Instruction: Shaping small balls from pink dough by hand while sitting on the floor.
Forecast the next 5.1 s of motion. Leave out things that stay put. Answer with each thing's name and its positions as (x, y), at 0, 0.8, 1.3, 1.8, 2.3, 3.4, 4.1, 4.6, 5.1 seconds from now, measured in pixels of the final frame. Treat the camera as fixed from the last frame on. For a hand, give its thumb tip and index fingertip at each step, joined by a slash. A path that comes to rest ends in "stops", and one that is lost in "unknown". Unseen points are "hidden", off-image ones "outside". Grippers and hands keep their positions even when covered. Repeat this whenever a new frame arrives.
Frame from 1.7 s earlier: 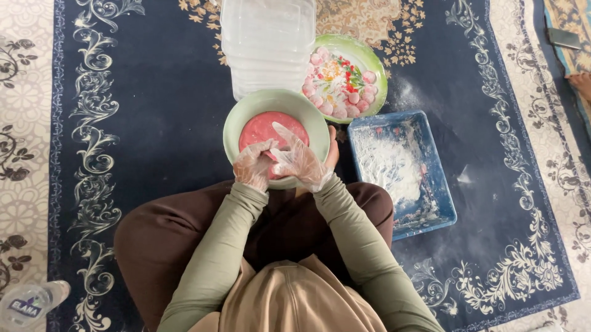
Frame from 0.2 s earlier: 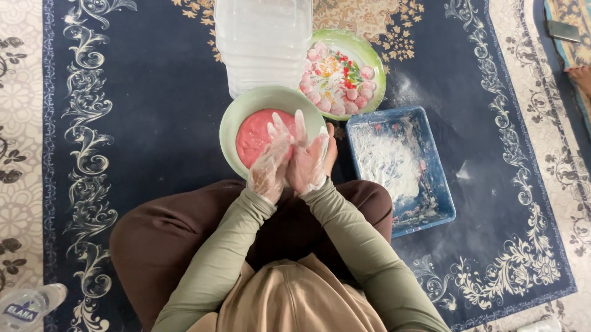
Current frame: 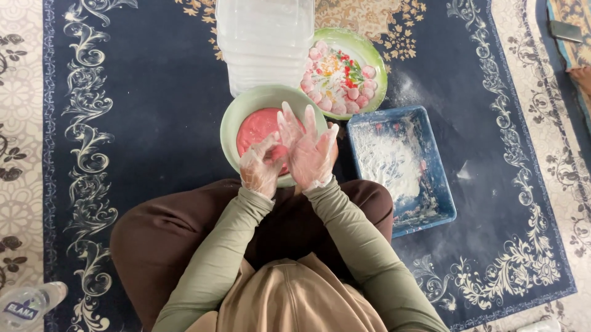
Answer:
pink dough ball: hidden (294, 151) (265, 149) (273, 153) (279, 142) (275, 147) (259, 149) (276, 166) (265, 165)
left hand: (290, 152)/(278, 138) (280, 150)/(257, 126) (276, 144)/(253, 127) (290, 155)/(264, 128) (276, 145)/(252, 123) (274, 153)/(252, 123) (254, 150)/(247, 122) (272, 171)/(269, 126) (265, 150)/(269, 132)
right hand: (333, 122)/(303, 105) (322, 134)/(339, 110) (334, 128)/(293, 111) (326, 119)/(317, 117) (333, 117)/(311, 113) (332, 123)/(294, 115) (326, 108)/(301, 115) (291, 151)/(289, 115) (309, 149)/(304, 119)

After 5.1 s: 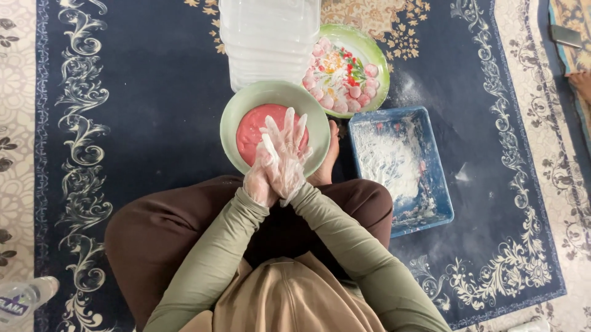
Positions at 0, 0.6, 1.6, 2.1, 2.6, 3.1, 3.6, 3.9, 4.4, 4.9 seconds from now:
pink dough ball: (268, 161) (255, 159) (251, 149) (239, 143) (258, 151) (269, 156) (255, 147) (253, 146) (250, 144) (262, 147)
left hand: (268, 146)/(272, 127) (259, 147)/(241, 111) (252, 135)/(239, 107) (227, 131)/(212, 109) (264, 154)/(240, 115) (278, 149)/(274, 117) (267, 145)/(245, 117) (261, 139)/(246, 113) (247, 139)/(233, 110) (228, 128)/(254, 112)
right hand: (313, 146)/(309, 116) (337, 128)/(274, 123) (273, 157)/(256, 135) (287, 162)/(277, 143) (332, 116)/(314, 119) (329, 115)/(315, 117) (260, 183)/(257, 127) (255, 197)/(240, 164) (354, 124)/(339, 105) (408, 158)/(410, 155)

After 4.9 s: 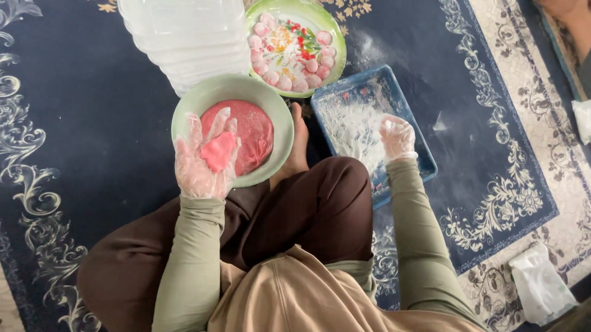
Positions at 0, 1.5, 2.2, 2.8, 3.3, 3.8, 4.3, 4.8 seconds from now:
pink dough ball: (219, 150) (234, 166) (262, 178) hidden hidden hidden hidden hidden
left hand: (174, 140)/(200, 115) (227, 144)/(225, 121) (266, 164)/(265, 144) (267, 159)/(259, 125) (279, 177)/(278, 141) (302, 223)/(302, 180) (310, 232)/(307, 191) (329, 232)/(322, 274)
right hand: (382, 122)/(383, 118) (237, 184)/(238, 161) (295, 125)/(289, 130) (306, 100)/(291, 119) (289, 118)/(280, 104) (283, 175)/(309, 133) (301, 214)/(298, 165) (305, 222)/(303, 182)

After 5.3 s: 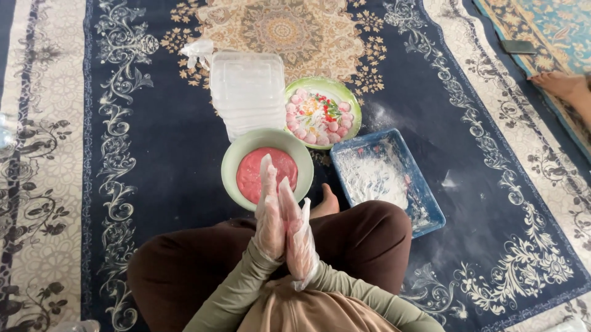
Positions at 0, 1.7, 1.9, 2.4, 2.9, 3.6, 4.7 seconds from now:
pink dough ball: (285, 224) (284, 185) hidden hidden hidden (371, 154) hidden
left hand: (278, 199)/(273, 167) (294, 177)/(281, 154) (289, 185)/(291, 157) (286, 181)/(284, 157) (309, 192)/(307, 164) (273, 179)/(262, 158) (273, 189)/(268, 173)
right hand: (287, 215)/(285, 186) (303, 191)/(287, 157) (294, 167)/(298, 141) (297, 174)/(295, 153) (322, 187)/(299, 170) (362, 161)/(366, 137) (379, 183)/(385, 174)

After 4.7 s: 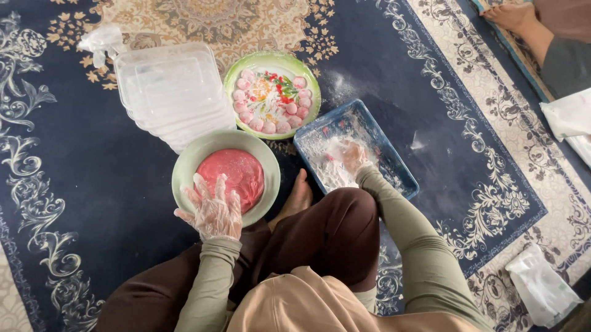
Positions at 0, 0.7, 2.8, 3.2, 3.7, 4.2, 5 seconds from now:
left hand: (232, 194)/(222, 177) (234, 189)/(222, 172) (231, 185)/(220, 169) (229, 184)/(219, 167) (267, 200)/(259, 199) (276, 206)/(259, 185) (274, 201)/(256, 179)
right hand: (340, 152)/(344, 141) (323, 171)/(314, 164) (289, 119)/(282, 105) (274, 109)/(270, 102) (275, 162)/(250, 147) (256, 176)/(254, 162) (250, 186)/(243, 180)

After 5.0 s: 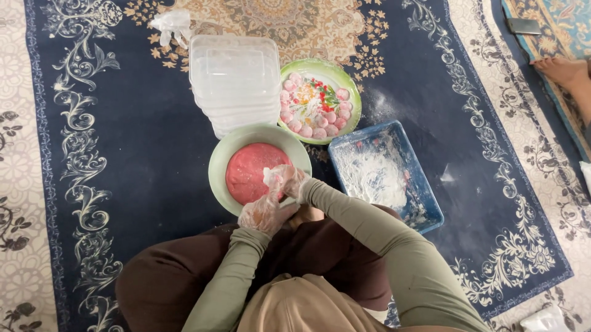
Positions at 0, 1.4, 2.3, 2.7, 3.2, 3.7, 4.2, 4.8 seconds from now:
pink dough piece: hidden (255, 174) (249, 179) (237, 171) (242, 159) (243, 173) (251, 181) (249, 178)
left hand: (296, 208)/(282, 183) (264, 171)/(256, 163) (272, 175)/(264, 175) (254, 159)/(247, 160) (239, 159)/(237, 149) (230, 174)/(230, 157) (266, 179)/(255, 166) (262, 173)/(255, 159)
right hand: (273, 190)/(268, 182) (282, 148)/(277, 137) (281, 183)/(275, 153) (300, 151)/(307, 129) (303, 166)/(281, 150) (269, 189)/(266, 173) (282, 173)/(268, 146) (307, 146)/(293, 126)

